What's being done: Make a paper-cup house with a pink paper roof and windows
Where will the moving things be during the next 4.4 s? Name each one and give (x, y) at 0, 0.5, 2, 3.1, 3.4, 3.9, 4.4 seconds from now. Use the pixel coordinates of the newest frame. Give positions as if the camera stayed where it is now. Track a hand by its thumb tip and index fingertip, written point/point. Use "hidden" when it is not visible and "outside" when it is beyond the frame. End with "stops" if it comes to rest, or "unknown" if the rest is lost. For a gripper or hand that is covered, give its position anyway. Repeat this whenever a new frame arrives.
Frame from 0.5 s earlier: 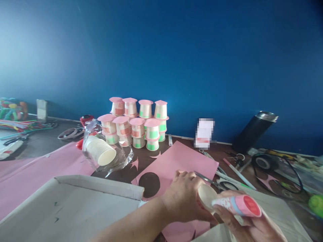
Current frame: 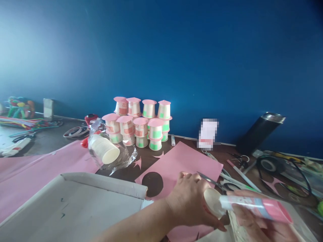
pink and white glue stick: hidden hidden (267, 215) (245, 203) (244, 206) (236, 206) (240, 206)
left hand: (235, 236)/(212, 195) (218, 229)/(217, 187) (228, 230)/(211, 195) (232, 229)/(214, 204) (234, 232)/(212, 198) (232, 229)/(211, 203) (234, 233)/(212, 202)

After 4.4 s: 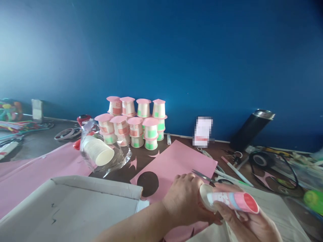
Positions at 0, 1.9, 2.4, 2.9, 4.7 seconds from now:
white paper cup with red print: (204, 196) (208, 201) (208, 202) (207, 201) (208, 199)
left hand: (227, 228)/(206, 199) (220, 232)/(211, 186) (225, 231)/(204, 198) (225, 232)/(203, 198) (222, 226)/(203, 192)

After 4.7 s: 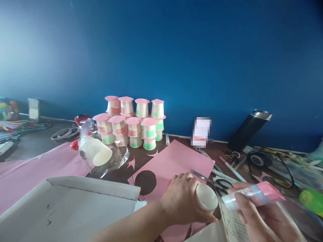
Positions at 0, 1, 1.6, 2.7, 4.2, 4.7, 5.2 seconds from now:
pink and white glue stick: hidden (234, 193) (226, 195) (229, 194) (237, 199) (239, 196) (241, 194)

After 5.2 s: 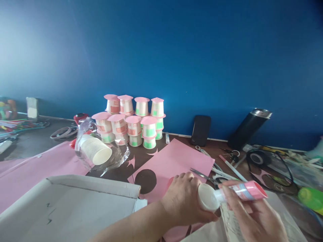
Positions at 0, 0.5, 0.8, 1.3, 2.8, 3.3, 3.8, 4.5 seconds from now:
white paper cup with red print: (207, 198) (207, 198) (208, 199) (206, 200) (206, 207) (206, 207) (204, 199) (204, 199)
pink and white glue stick: (241, 192) (236, 189) (241, 189) (249, 190) (224, 199) (223, 198) (226, 200) (224, 201)
left hand: (223, 218)/(200, 192) (223, 217)/(200, 191) (222, 220)/(200, 192) (215, 222)/(210, 184) (222, 232)/(211, 192) (223, 234)/(210, 194) (223, 231)/(207, 197) (221, 227)/(210, 194)
right hand: (223, 187)/(223, 186) (221, 187)/(219, 182) (227, 186)/(225, 182) (234, 185)/(231, 181) (211, 199)/(207, 189) (211, 200)/(205, 190) (213, 200)/(207, 197) (211, 204)/(204, 194)

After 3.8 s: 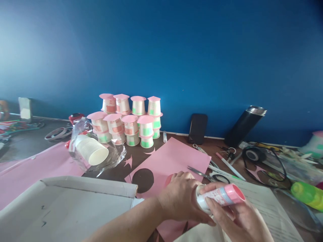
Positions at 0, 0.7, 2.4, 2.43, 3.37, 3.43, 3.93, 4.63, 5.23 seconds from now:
white paper cup with red print: (201, 196) (200, 196) (202, 203) stops
left hand: (219, 227)/(203, 195) (217, 223)/(207, 191) (216, 223)/(211, 190) (217, 224)/(210, 192) unknown
right hand: (208, 197)/(203, 194) (207, 201)/(200, 191) (209, 198)/(205, 183) (209, 198)/(205, 184) (208, 199)/(203, 185) (208, 199)/(203, 186) (210, 196)/(207, 181) (210, 198)/(209, 181) (207, 198)/(204, 183)

